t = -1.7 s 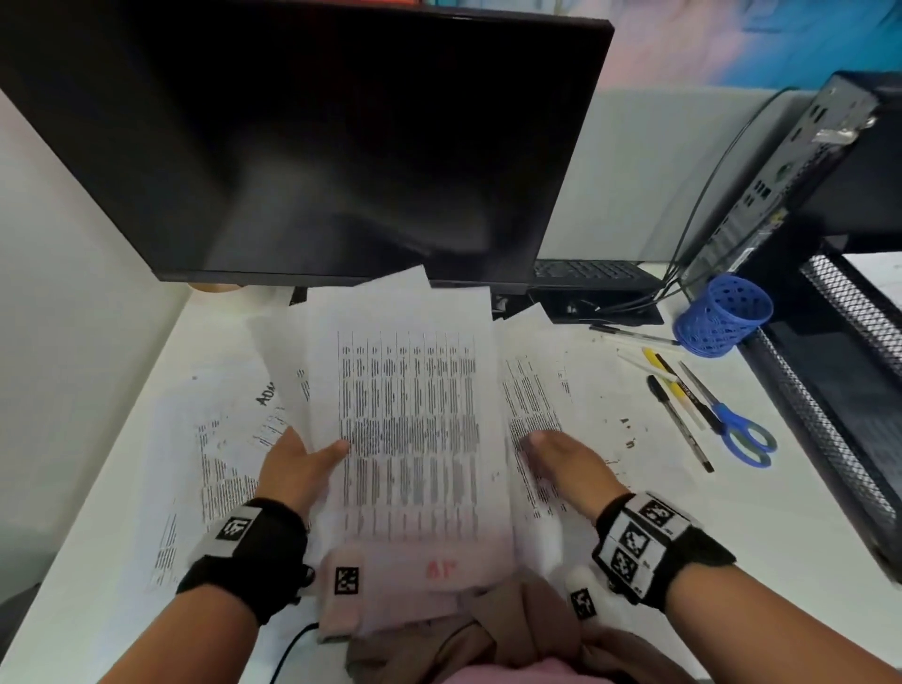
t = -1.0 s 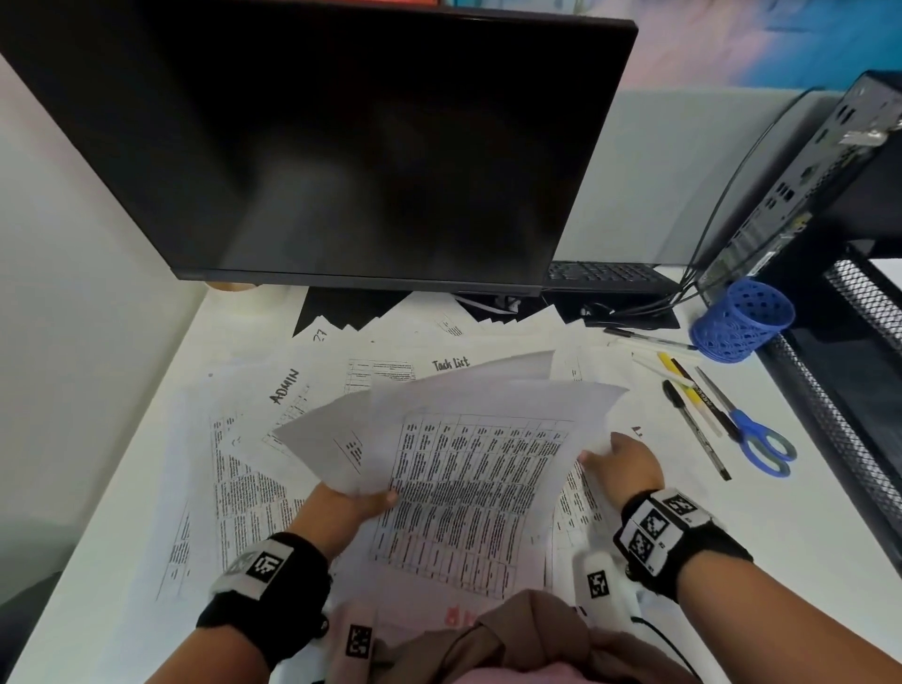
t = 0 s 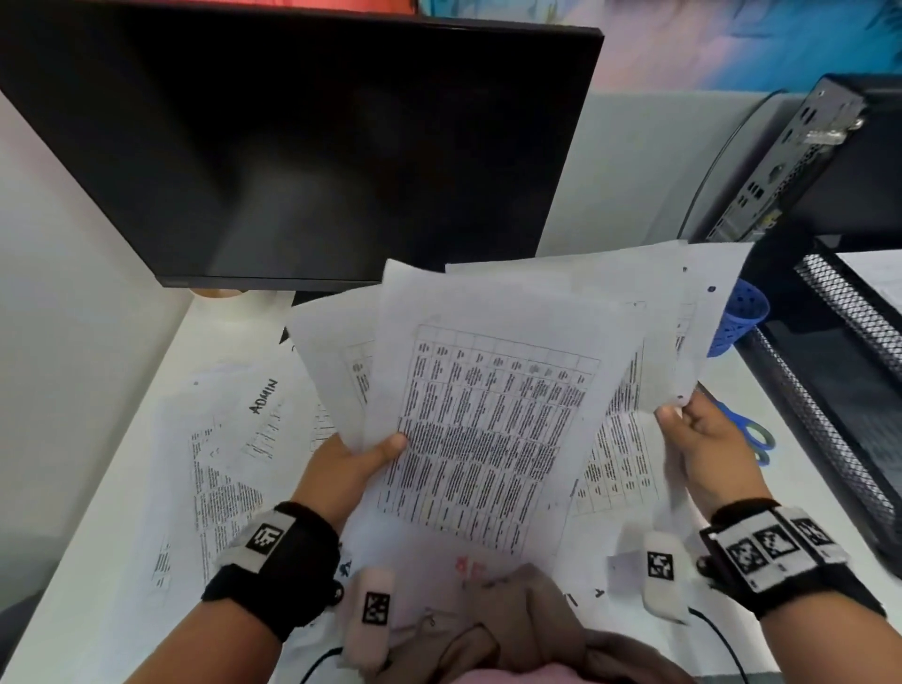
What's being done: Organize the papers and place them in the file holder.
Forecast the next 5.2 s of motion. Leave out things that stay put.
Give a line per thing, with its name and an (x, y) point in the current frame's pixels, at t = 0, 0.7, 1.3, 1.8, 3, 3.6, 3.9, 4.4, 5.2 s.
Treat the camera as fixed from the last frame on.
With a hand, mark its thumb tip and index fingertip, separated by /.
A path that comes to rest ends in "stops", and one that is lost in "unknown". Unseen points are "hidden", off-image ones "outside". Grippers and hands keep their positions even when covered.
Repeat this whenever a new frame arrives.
stack of printed papers with red mark: (486, 430) (551, 448) (637, 403) (633, 400) (632, 416) (629, 444) (610, 440) (566, 452) (534, 450)
left hand: (416, 437)/(405, 415) (421, 426)/(442, 372) (354, 429)/(349, 350) (380, 433)/(381, 411) (372, 429)/(388, 418) (394, 439)/(389, 413) (326, 421)/(304, 420) (358, 446)/(347, 447) (204, 468)/(169, 483)
right hand: (653, 400)/(639, 387) (624, 433)/(621, 419) (724, 389)/(716, 383) (708, 389)/(702, 384) (714, 406)/(700, 397) (718, 428)/(725, 442) (695, 425)/(713, 450) (644, 438)/(639, 427) (605, 437)/(599, 426)

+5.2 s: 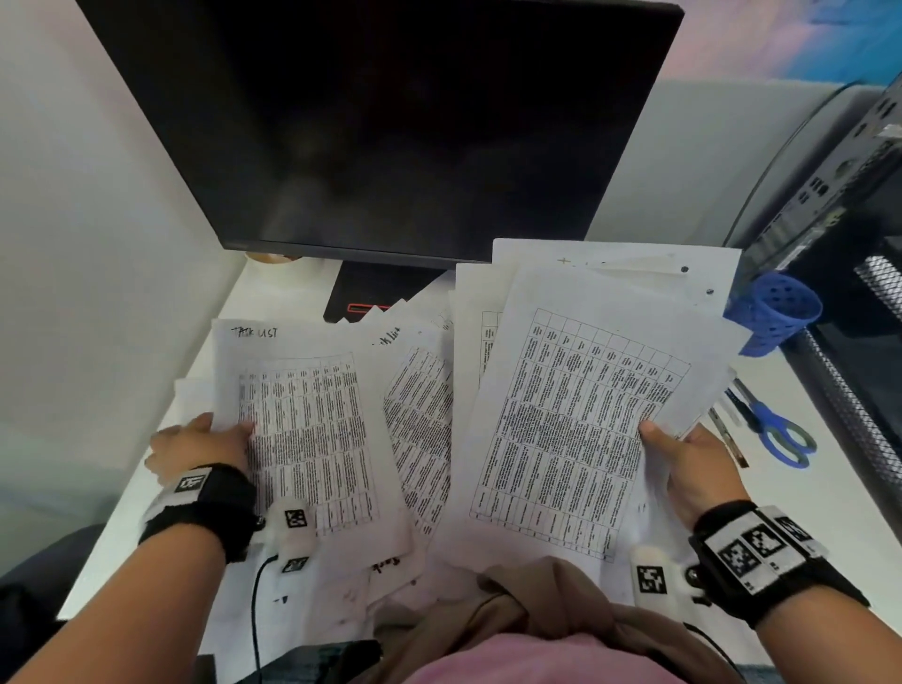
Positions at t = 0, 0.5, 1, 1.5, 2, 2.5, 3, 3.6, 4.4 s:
stack of printed papers with red mark: (571, 430) (570, 428) (511, 398) (516, 354) (542, 322) (531, 323) (531, 322) (542, 298) (545, 343)
left hand: (255, 420)/(222, 431) (309, 392)/(307, 374) (428, 347)/(405, 276) (428, 326)/(432, 305) (448, 291)/(443, 265) (450, 304)/(433, 269) (460, 318)/(454, 291) (443, 301)/(432, 263) (460, 381)/(463, 368)
right hand: (645, 421)/(638, 411) (646, 416)/(640, 401) (582, 393)/(576, 374) (589, 359)/(593, 332) (641, 306)/(644, 263) (730, 191)/(715, 202) (636, 241)/(666, 191) (631, 329)/(642, 293) (610, 407)/(601, 384)

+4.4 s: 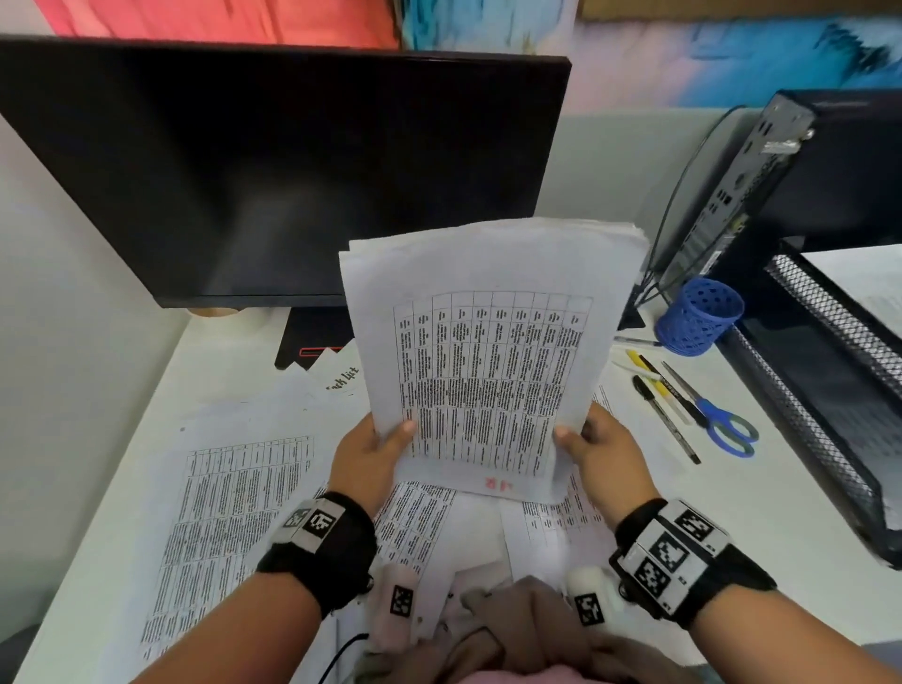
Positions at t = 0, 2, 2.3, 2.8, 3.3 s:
stack of printed papers with red mark: (489, 369) hidden hidden hidden (849, 433)

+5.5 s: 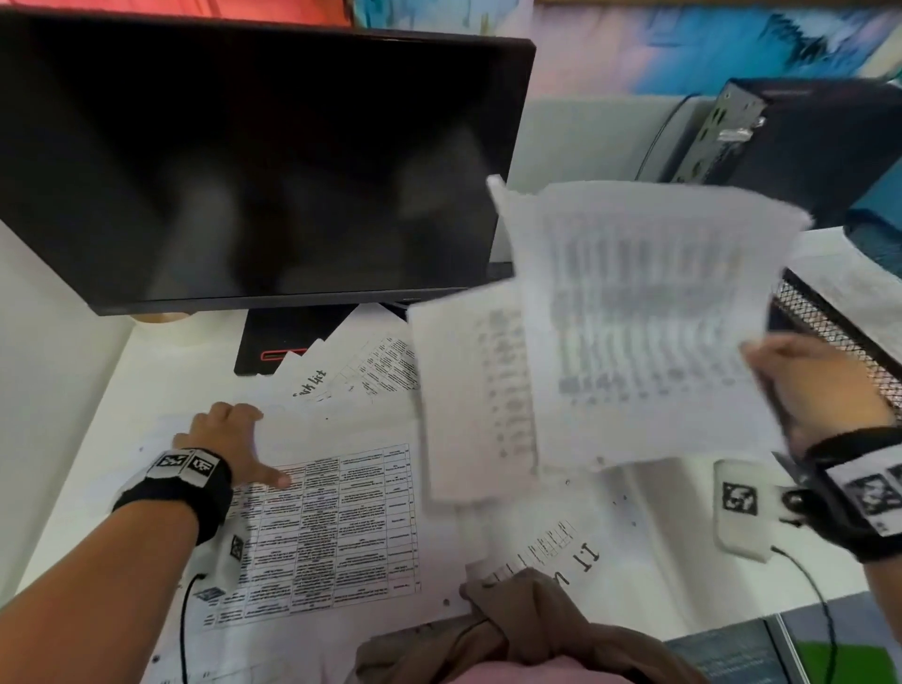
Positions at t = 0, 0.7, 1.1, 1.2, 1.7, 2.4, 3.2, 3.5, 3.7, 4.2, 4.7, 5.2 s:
stack of printed papers marked IT: hidden (520, 437) (522, 431) (517, 435) (511, 441) (503, 425) (472, 471) (485, 450) (475, 479) (508, 439) (510, 415) (440, 470)

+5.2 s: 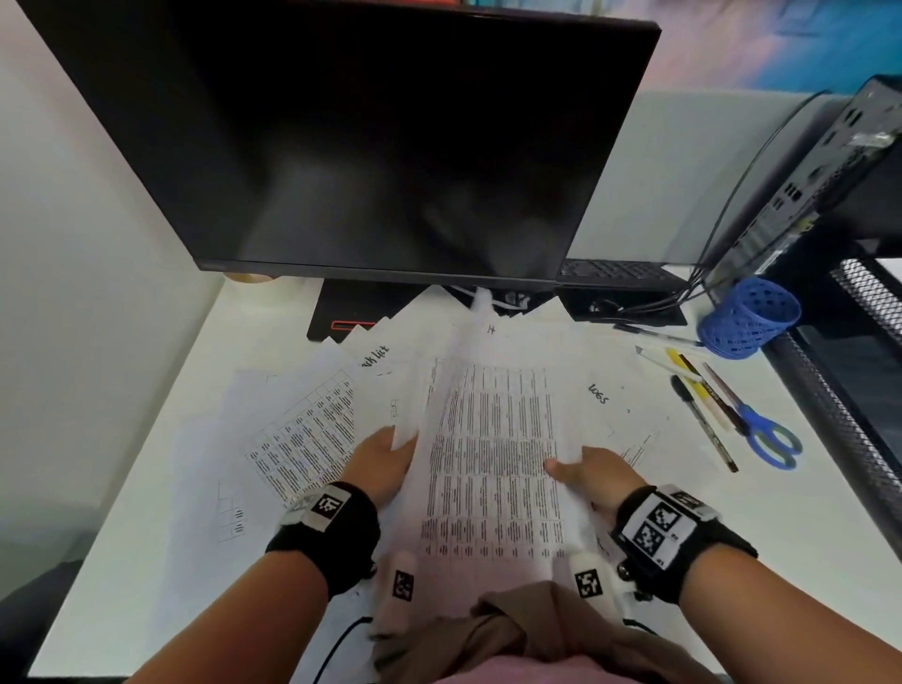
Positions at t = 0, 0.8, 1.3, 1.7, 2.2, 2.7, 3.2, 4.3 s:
stack of printed papers marked IT: (490, 458) (527, 469) (569, 446) (564, 446) (633, 425) (606, 382) (672, 350) (715, 400)
left hand: (428, 425)/(427, 449) (389, 421)/(412, 419) (301, 459)/(294, 448) (319, 457)/(281, 462) (310, 429)/(299, 420) (494, 397)/(480, 375) (601, 334)/(551, 296) (614, 385)/(599, 361)
right hand: (542, 458)/(560, 471) (589, 421)/(589, 393) (625, 428)/(630, 422) (624, 447)/(637, 447) (679, 438)/(683, 438) (664, 419)/(650, 395) (752, 384)/(748, 339) (870, 329)/outside

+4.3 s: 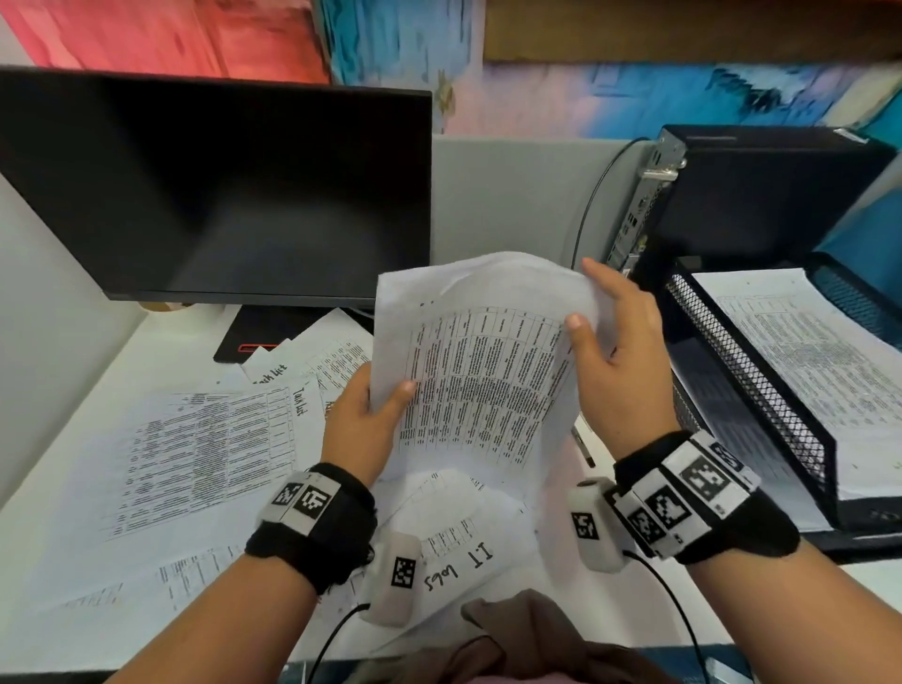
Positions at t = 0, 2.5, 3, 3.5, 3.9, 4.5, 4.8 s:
stack of printed papers marked IT: (479, 381) hidden hidden hidden hidden (743, 439) (743, 439)

